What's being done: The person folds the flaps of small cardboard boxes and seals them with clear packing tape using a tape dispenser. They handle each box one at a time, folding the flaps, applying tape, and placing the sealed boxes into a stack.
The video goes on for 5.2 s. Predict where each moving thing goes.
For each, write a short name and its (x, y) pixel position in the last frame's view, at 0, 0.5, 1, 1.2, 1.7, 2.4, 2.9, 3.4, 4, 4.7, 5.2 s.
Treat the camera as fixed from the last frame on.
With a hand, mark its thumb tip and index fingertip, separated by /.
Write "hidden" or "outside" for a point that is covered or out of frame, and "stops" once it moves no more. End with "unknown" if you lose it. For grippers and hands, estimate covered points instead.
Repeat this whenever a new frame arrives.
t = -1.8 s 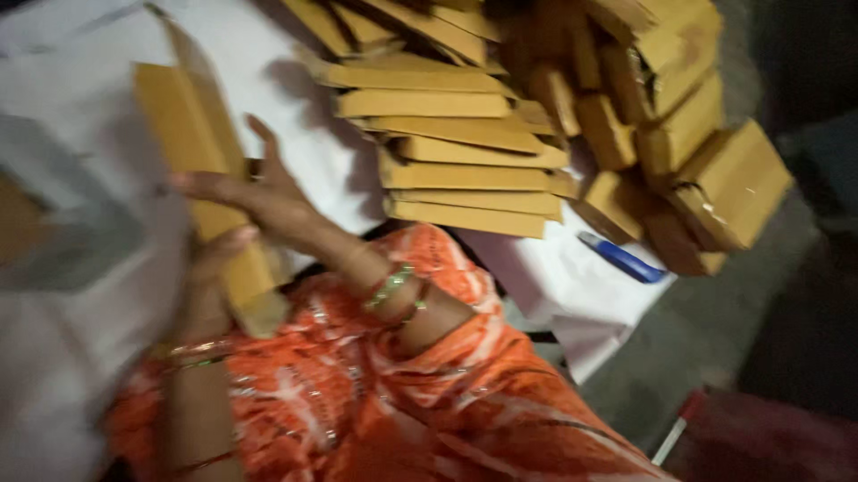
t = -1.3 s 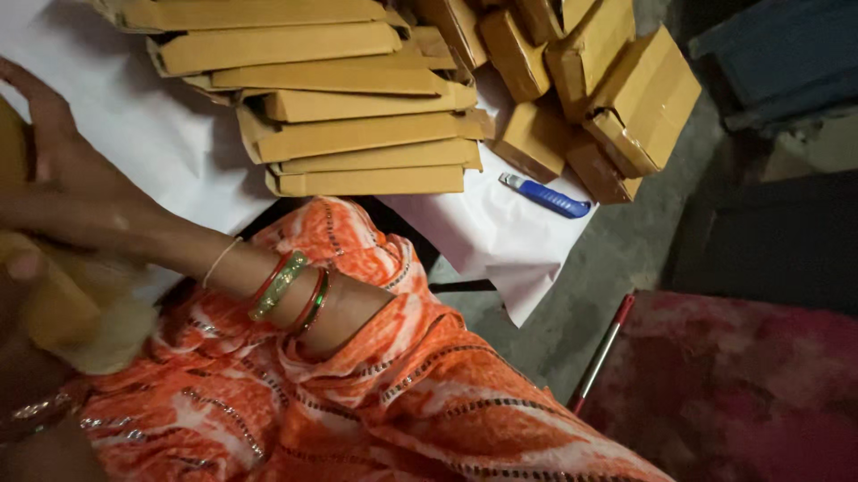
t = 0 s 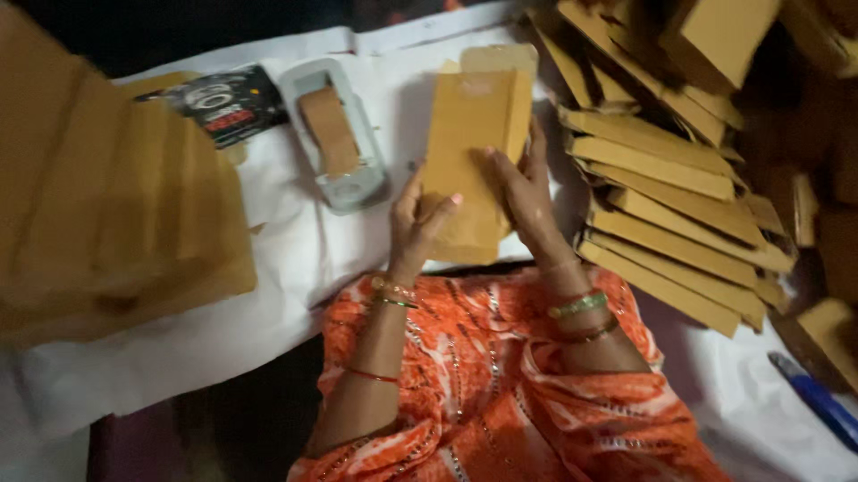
small brown cardboard box: (476, 158) (482, 161) (487, 147) (481, 159) (480, 185) (469, 216) (471, 219) (472, 220) (466, 221) (462, 223) (449, 222)
left hand: (460, 198)/(433, 156) (448, 189)/(432, 145) (448, 171)/(431, 132) (448, 169)/(430, 141) (456, 173)/(424, 111) (423, 158)/(440, 161) (446, 169)/(439, 168) (439, 164)/(427, 126) (451, 171)/(434, 135) (440, 169)/(445, 148) (417, 161)/(426, 152)
right hand: (488, 154)/(516, 117) (487, 177)/(514, 125) (497, 188)/(509, 142) (506, 177)/(523, 135) (508, 158)/(547, 103) (507, 164)/(519, 132) (525, 156)/(514, 144) (508, 158)/(509, 140) (487, 164)/(490, 156) (484, 160)/(483, 153) (441, 204)/(470, 136)

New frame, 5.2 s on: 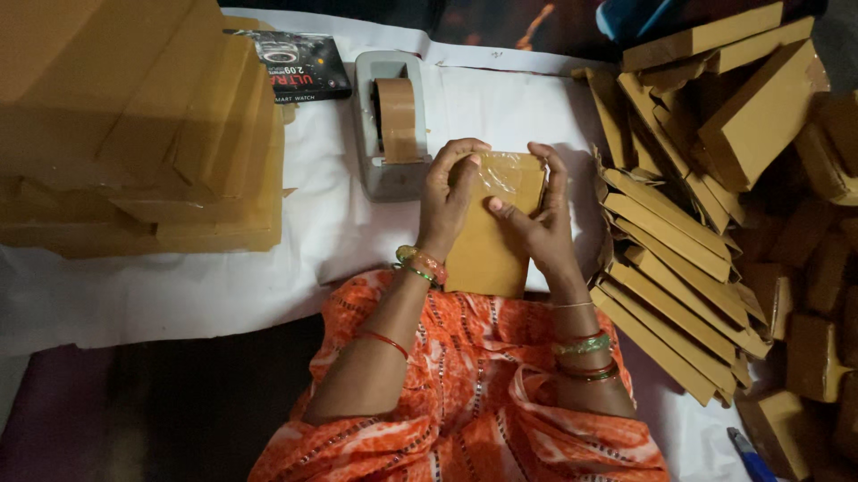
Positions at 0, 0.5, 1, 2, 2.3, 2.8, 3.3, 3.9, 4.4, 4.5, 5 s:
small brown cardboard box: (493, 224) (492, 228) (494, 228) (553, 173) (560, 173) (536, 174) (531, 188) (537, 200) (533, 192) stops
left hand: (475, 160)/(484, 153) (460, 161)/(474, 162) (474, 163)/(475, 153) (514, 197)/(510, 159) (536, 186)/(503, 150) (544, 191)/(514, 124) (524, 172)/(520, 152) (519, 173)/(515, 168) (512, 163)/(489, 138) (511, 164)/(497, 135) (515, 168)/(517, 156)
right hand: (491, 205)/(532, 147) (492, 205)/(523, 171) (506, 198)/(536, 179) (610, 182)/(586, 163) (605, 185)/(580, 166) (560, 170)/(601, 128) (576, 174)/(571, 170) (617, 188)/(591, 168) (590, 174)/(601, 151) (587, 174)/(598, 153) (579, 177)/(585, 171)

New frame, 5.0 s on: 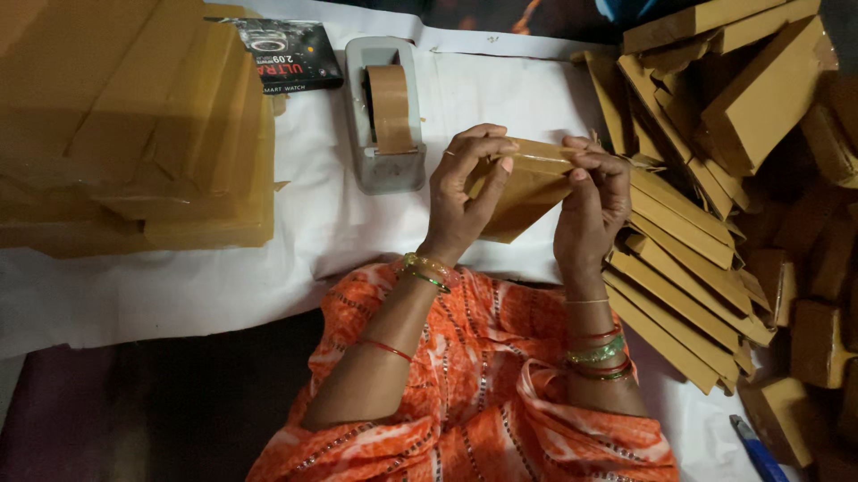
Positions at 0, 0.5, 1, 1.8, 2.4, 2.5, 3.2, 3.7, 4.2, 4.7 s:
small brown cardboard box: (526, 187) (534, 188) (487, 192) (446, 207) (437, 209) (436, 212) (428, 218) (426, 219) (438, 201) (433, 199)
left hand: (509, 161)/(511, 148) (525, 185)/(512, 155) (477, 190)/(465, 169) (444, 200)/(440, 168) (435, 196)/(430, 173) (438, 198)/(430, 176) (438, 201)/(437, 180) (429, 199)/(432, 178) (347, 168)/(347, 154) (368, 191)/(373, 217)
right hand: (576, 169)/(582, 162) (552, 182)/(584, 169) (514, 184)/(539, 168) (473, 191)/(473, 164) (464, 196)/(460, 169) (461, 198)/(456, 170) (454, 202)/(454, 180) (457, 203)/(456, 177) (493, 235)/(512, 172) (452, 204)/(464, 158)

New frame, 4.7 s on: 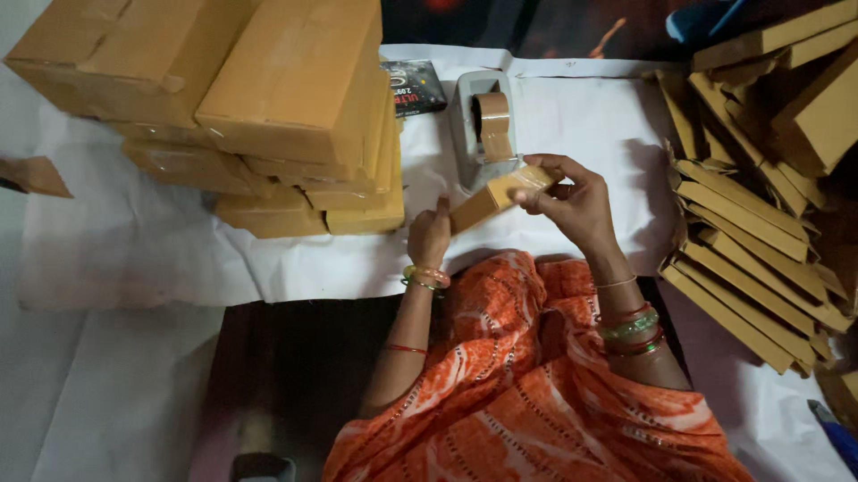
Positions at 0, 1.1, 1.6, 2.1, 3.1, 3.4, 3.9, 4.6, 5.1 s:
small brown cardboard box: (499, 198) (479, 202) (473, 201) (471, 205) (468, 203) (469, 201) (482, 197) (471, 201) (474, 197)
short strip of packing tape: hidden hidden (492, 146) (501, 152) (505, 170) (519, 192) (530, 200) (477, 177) (474, 178)
left hand: (443, 196)/(445, 219) (463, 181)/(466, 166) (456, 186)/(458, 174) (453, 186)/(454, 176) (451, 182)/(451, 173) (453, 180)/(454, 171) (453, 162)/(472, 172) (483, 190)/(477, 172) (457, 172)/(442, 140)
right hand: (518, 193)/(526, 161) (525, 177)/(523, 155) (503, 147)/(508, 155) (517, 155)/(511, 153) (504, 180)/(505, 181) (521, 192)/(525, 192) (532, 188)/(534, 183) (478, 187)/(489, 132) (487, 198)/(491, 185)

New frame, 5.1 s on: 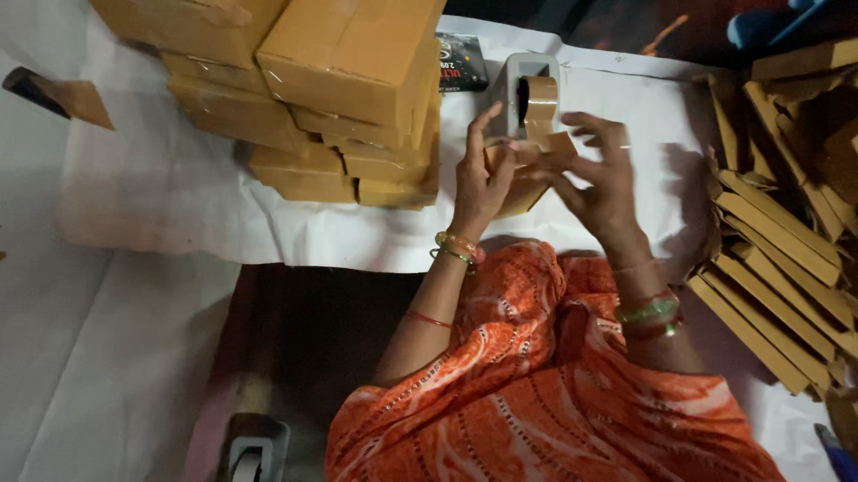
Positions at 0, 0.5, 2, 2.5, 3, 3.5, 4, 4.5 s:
small brown cardboard box: (526, 174) (518, 181) (533, 176) (532, 190) (517, 176) (521, 179) (542, 180) (541, 181)
left hand: (511, 147)/(500, 112) (531, 174)/(522, 157) (486, 135)/(474, 128) (474, 181)/(477, 215) (526, 176)/(515, 150) (524, 169)/(512, 154) (542, 166)/(537, 154) (544, 170)/(538, 167)
right hand: (540, 176)/(547, 162) (548, 173)/(543, 153) (603, 204)/(608, 136) (574, 167)/(571, 172) (538, 150)/(540, 157) (541, 150)/(537, 153) (586, 141)/(561, 139) (588, 148)/(563, 149)

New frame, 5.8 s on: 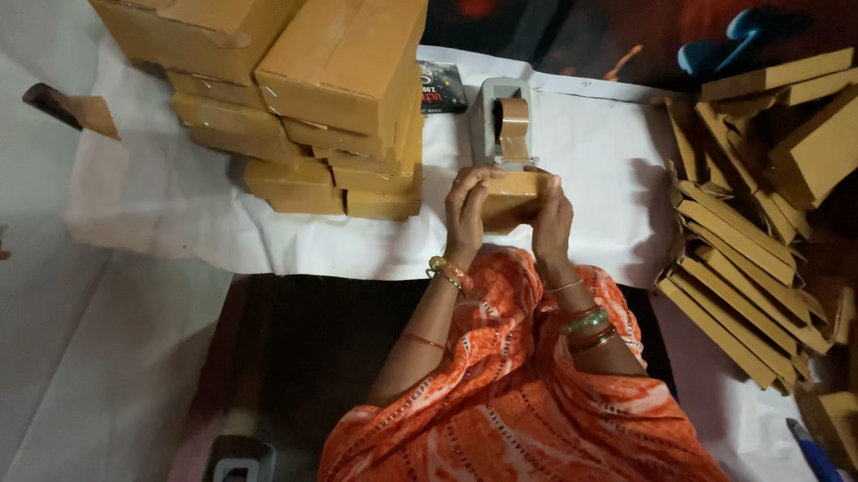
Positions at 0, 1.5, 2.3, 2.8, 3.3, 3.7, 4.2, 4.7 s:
small brown cardboard box: (509, 198) (743, 83) stops
flattened brown cardboard box: hidden hidden (729, 214) (679, 201) (519, 175) (485, 158) (459, 165) (491, 183)
left hand: (482, 183)/(498, 174) (546, 203)/(546, 194) (496, 192)/(505, 192) (482, 188)/(487, 182) (503, 191)/(474, 174) (499, 182)/(435, 164) (498, 189)/(448, 172) (500, 194)/(477, 172)
right hand: (558, 182)/(527, 175) (682, 206)/(696, 195) (751, 191)/(760, 201) (742, 148)/(747, 144) (551, 158)/(556, 145) (520, 202)/(526, 195) (489, 215)/(492, 167) (509, 213)/(507, 178)

